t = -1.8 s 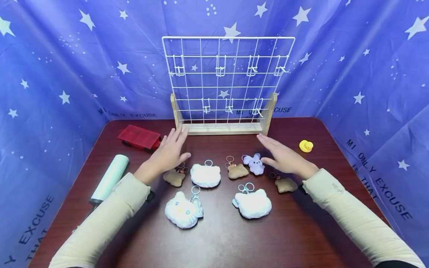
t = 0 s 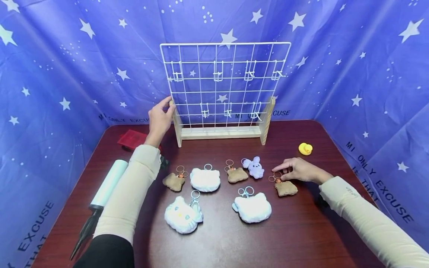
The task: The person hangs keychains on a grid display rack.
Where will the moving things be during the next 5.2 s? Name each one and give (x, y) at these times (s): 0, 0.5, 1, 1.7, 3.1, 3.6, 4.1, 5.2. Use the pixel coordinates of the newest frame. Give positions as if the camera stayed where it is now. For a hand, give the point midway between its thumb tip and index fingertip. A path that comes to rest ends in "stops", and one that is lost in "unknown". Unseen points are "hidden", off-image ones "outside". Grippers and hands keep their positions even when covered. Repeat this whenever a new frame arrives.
brown plush keychain: (286, 188) (286, 189) (286, 189) (286, 188) (274, 147) (280, 130) (279, 112) (273, 100)
right hand: (280, 177) (281, 177) (284, 176) (284, 173) (287, 130) (291, 111) (290, 91) (286, 79)

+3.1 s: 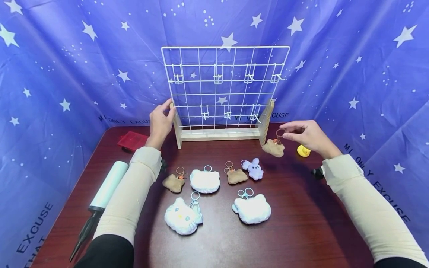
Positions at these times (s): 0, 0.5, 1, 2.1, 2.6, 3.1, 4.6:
brown plush keychain: (273, 148) (279, 131) (278, 114) (272, 102) stops
right hand: (286, 132) (290, 113) (289, 93) (285, 81) (290, 87) (288, 104) (249, 155)

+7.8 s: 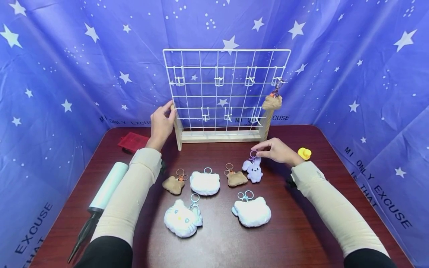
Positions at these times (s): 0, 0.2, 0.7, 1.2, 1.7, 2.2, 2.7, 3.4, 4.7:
purple plush bunny keychain: (253, 170) (253, 169) (252, 163) (251, 158) (252, 152) (248, 140) (245, 126) (250, 110) (248, 104)
right hand: (258, 153) (258, 151) (259, 148) (258, 143) (259, 135) (256, 122) (256, 107) (258, 87) (262, 84)

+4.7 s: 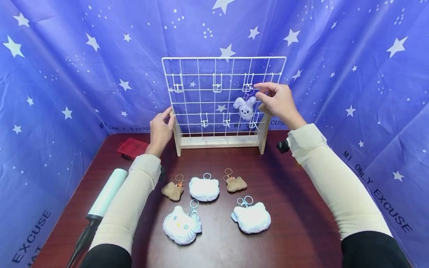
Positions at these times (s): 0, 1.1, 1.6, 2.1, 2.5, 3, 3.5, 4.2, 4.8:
right hand: (258, 90) (251, 122) (243, 139) (236, 153) (232, 161) (232, 165) (232, 170) stops

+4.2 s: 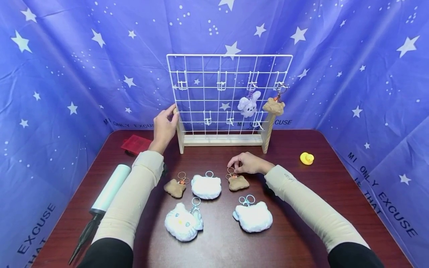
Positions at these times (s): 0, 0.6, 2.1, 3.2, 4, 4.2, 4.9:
brown plush keychain: (238, 183) (238, 183) (236, 173) (236, 158) (231, 150) (229, 142) (225, 124)
right hand: (235, 171) (237, 171) (241, 157) (242, 145) (238, 130) (236, 125) (232, 102)

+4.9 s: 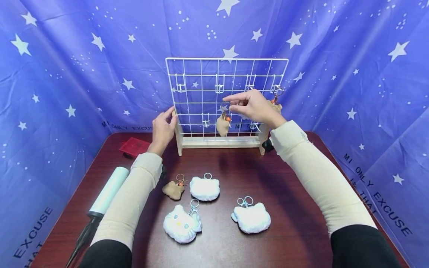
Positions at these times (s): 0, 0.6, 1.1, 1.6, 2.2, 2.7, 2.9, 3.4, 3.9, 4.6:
brown plush keychain: (223, 126) (222, 115) (220, 113) (218, 111) (218, 111) stops
right hand: (230, 104) (228, 93) (226, 90) (224, 88) (225, 88) (228, 93) (230, 99) (235, 115) (237, 129) (238, 153)

